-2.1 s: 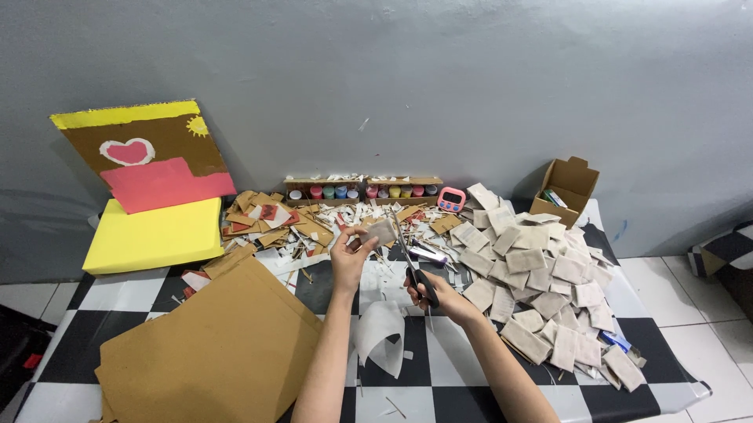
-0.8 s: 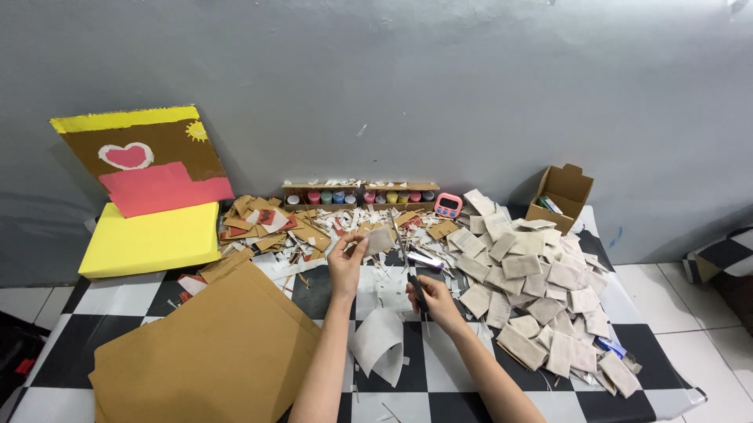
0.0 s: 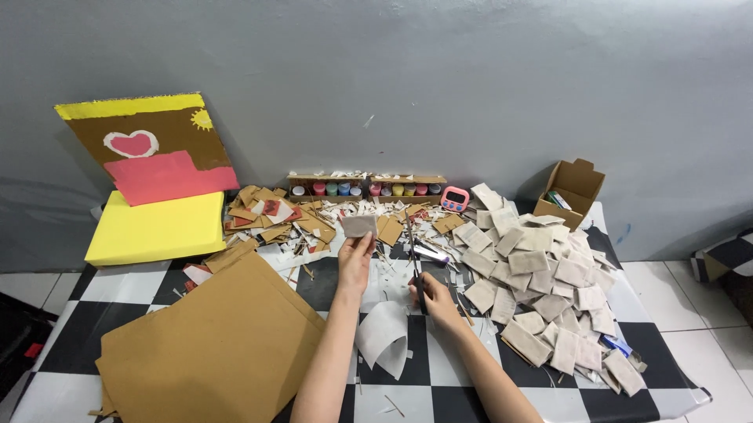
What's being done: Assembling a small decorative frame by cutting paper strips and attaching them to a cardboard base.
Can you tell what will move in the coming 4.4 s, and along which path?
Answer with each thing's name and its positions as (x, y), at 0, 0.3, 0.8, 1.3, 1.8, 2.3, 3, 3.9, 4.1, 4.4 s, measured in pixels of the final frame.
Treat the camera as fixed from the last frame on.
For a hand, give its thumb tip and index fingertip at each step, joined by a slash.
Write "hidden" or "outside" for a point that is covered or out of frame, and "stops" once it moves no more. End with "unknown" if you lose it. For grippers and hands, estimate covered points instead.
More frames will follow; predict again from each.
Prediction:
black-handled scissors: (416, 273) (411, 277) (413, 273) (414, 273) (417, 274) (415, 274) (425, 277) (426, 275) (429, 281) (441, 289)
paper-wrapped cardboard piece: (359, 226) (369, 227) (386, 235) (389, 236) (391, 237) (390, 237) (429, 233) hidden hidden hidden
left hand: (370, 233)/(366, 229) (380, 232)/(374, 231) (398, 240)/(394, 239) (400, 242)/(396, 240) (403, 244)/(399, 242) (402, 244)/(399, 242) (433, 250)/(429, 252) (387, 278)/(383, 293) (325, 332)/(324, 336) (351, 334)/(348, 320)
right hand: (408, 285)/(408, 289) (406, 291)/(403, 293) (408, 288)/(402, 292) (408, 288)/(403, 292) (408, 285)/(405, 289) (408, 285)/(407, 294) (411, 281)/(409, 280) (427, 292)/(430, 277) (438, 294)/(446, 281) (454, 299)/(458, 291)

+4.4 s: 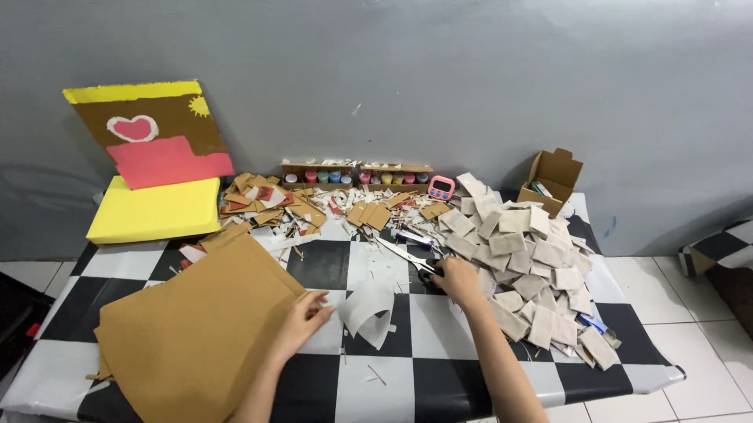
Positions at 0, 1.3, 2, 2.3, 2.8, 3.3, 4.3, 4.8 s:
black-handled scissors: (418, 263) hidden (405, 243) stops
translucent white paper sheet: (367, 311) (361, 253) (350, 253) (351, 249) (353, 239) (344, 241) (332, 228) (326, 226)
small brown cardboard rectangle: hidden (374, 216) (374, 216) (376, 213) (381, 208) (362, 228) (352, 222) (344, 218)
left hand: (333, 307)/(331, 295) (339, 250)/(339, 243) (330, 254)/(331, 242) (341, 253)/(337, 243) (336, 239)/(333, 235) (338, 238)/(337, 233) (344, 230)/(336, 228) (338, 227)/(326, 226)
right hand: (435, 278)/(438, 271) (381, 247)/(380, 244) (387, 247)/(384, 244) (373, 225)/(381, 208) (394, 198)/(394, 199) (367, 214)/(368, 214) (363, 214)/(370, 202) (356, 230)/(356, 228)

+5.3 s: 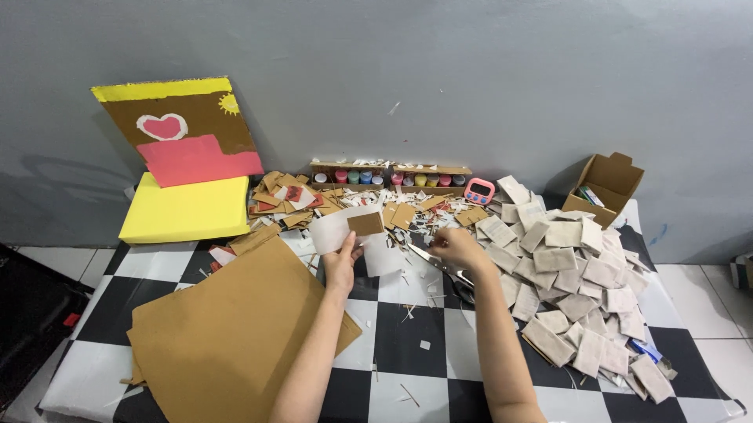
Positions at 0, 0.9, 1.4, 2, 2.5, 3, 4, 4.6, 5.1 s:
black-handled scissors: (447, 271) (465, 263) (431, 262) (431, 260) (432, 271) (428, 272) (452, 246) (461, 244) (463, 244)
translucent white paper sheet: (342, 228) (345, 225) (354, 227) (355, 227) (340, 224) (341, 224) (393, 244) stops
small brown cardboard rectangle: (365, 223) (371, 228) (382, 233) (383, 233) (366, 226) (369, 227) (420, 257) stops
left hand: (353, 228)/(347, 228) (360, 230)/(353, 224) (370, 235)/(364, 227) (373, 235)/(366, 228) (356, 229)/(351, 222) (357, 227)/(355, 229) (408, 255)/(403, 248) (408, 253)/(402, 246) (402, 253)/(397, 245)
right hand: (430, 255)/(434, 250) (474, 282)/(474, 264) (444, 275)/(441, 259) (440, 276)/(443, 264) (442, 287)/(448, 278) (444, 286)/(449, 277) (424, 263)/(439, 255) (428, 258)/(449, 248) (429, 257)/(449, 249)

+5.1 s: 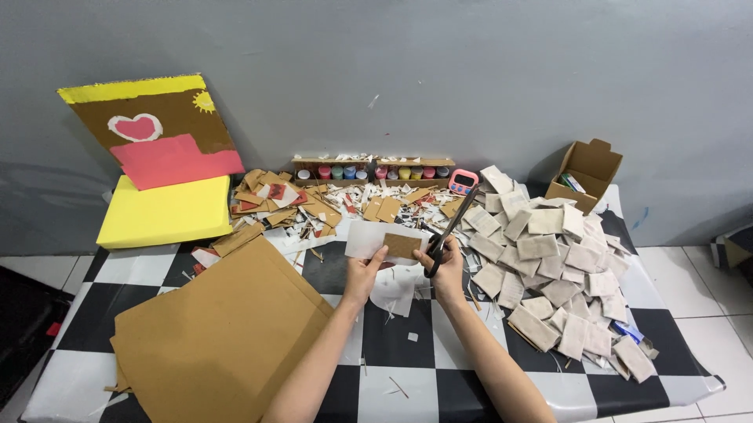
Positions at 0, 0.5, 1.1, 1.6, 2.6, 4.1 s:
black-handled scissors: (445, 237) (447, 237) (431, 245) (405, 265) (390, 251) (390, 251)
translucent white paper sheet: (375, 240) (377, 240) (362, 234) (336, 227) (352, 200) (351, 202)
small brown cardboard rectangle: (402, 246) (404, 246) (391, 239) (364, 229) (374, 204) (371, 201)
left hand: (386, 248)/(381, 241) (390, 250)/(382, 240) (377, 241)/(370, 233) (351, 233)/(342, 226) (363, 209)/(362, 224) (367, 204)/(355, 199)
right hand: (412, 251)/(432, 242) (415, 251)/(436, 243) (411, 259)/(426, 249) (421, 279)/(421, 264) (375, 198)/(378, 199) (381, 197)/(391, 195)

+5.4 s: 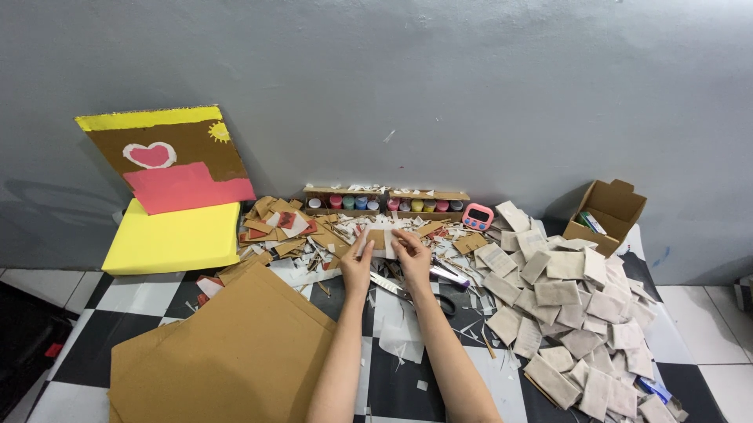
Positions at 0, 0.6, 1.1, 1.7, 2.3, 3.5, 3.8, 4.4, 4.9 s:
translucent white paper sheet: (385, 239) (379, 243) (379, 245) (365, 240) (376, 244) (381, 251) (385, 250) (403, 264) (404, 263)
small brown cardboard rectangle: (375, 239) (378, 244) (377, 246) (376, 241) (376, 245) (381, 251) (385, 250) (403, 264) (403, 263)
purple and silver stapler: (449, 275) (449, 275) (449, 275) (449, 275) (449, 275) (438, 271) (436, 269) (431, 257) (426, 256)
left hand: (373, 240)/(369, 226) (372, 242)/(373, 231) (377, 240)/(374, 238) (361, 243)/(358, 230) (378, 244)/(372, 240) (376, 248)/(372, 243) (378, 248)/(375, 241) (402, 260)/(405, 253) (405, 258)/(403, 252)
right hand: (392, 241)/(394, 229) (390, 242)/(393, 230) (382, 243)/(387, 234) (385, 246)/(393, 233) (388, 246)/(386, 232) (434, 286)/(445, 270) (439, 276)/(444, 263) (424, 263)/(414, 258) (423, 273)/(413, 265)

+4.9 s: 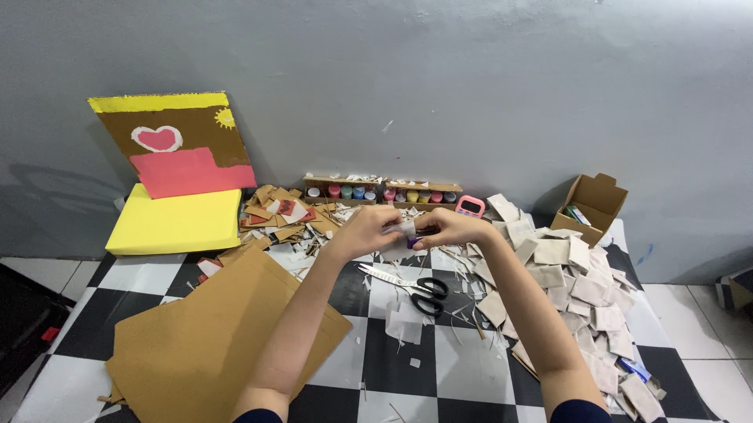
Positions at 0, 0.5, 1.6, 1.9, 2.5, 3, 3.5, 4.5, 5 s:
translucent white paper sheet: (398, 241) (399, 240) (394, 239) (382, 233) (389, 235) (392, 262) (399, 268) (384, 247) (378, 244)
small brown cardboard rectangle: (397, 241) (398, 240) (394, 239) (382, 233) (389, 235) (392, 262) (399, 268) (384, 247) (378, 244)
left hand: (398, 236)/(397, 230) (401, 238)/(398, 233) (392, 232)/(391, 231) (373, 227)/(370, 225) (378, 238)/(376, 236) (386, 250)/(386, 248) (389, 257)/(389, 248) (387, 242)/(375, 233) (383, 241)/(373, 231)
right hand: (416, 250)/(407, 244) (411, 256)/(403, 244) (411, 253)/(408, 246) (417, 257)/(417, 243) (401, 241)/(398, 235) (398, 259)/(400, 262) (402, 257)/(399, 253) (399, 254)/(393, 240) (402, 252)/(402, 225)

